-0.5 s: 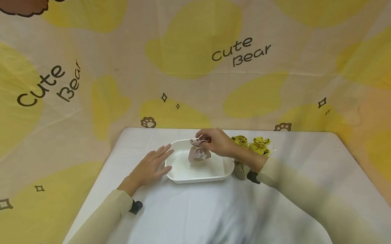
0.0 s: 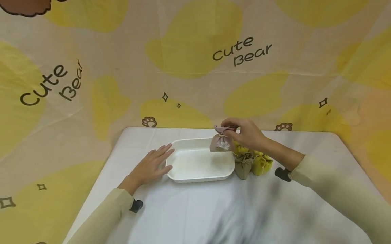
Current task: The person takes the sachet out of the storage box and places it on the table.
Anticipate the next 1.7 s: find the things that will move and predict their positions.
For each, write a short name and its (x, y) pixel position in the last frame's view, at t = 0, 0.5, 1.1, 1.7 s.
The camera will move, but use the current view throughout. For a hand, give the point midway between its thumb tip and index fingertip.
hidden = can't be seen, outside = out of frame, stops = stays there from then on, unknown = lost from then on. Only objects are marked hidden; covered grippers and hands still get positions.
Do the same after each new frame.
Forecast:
pink drawstring sachet: (221, 141) (245, 134) (273, 130) (290, 136)
right hand: (220, 131) (247, 121) (275, 116) (293, 122)

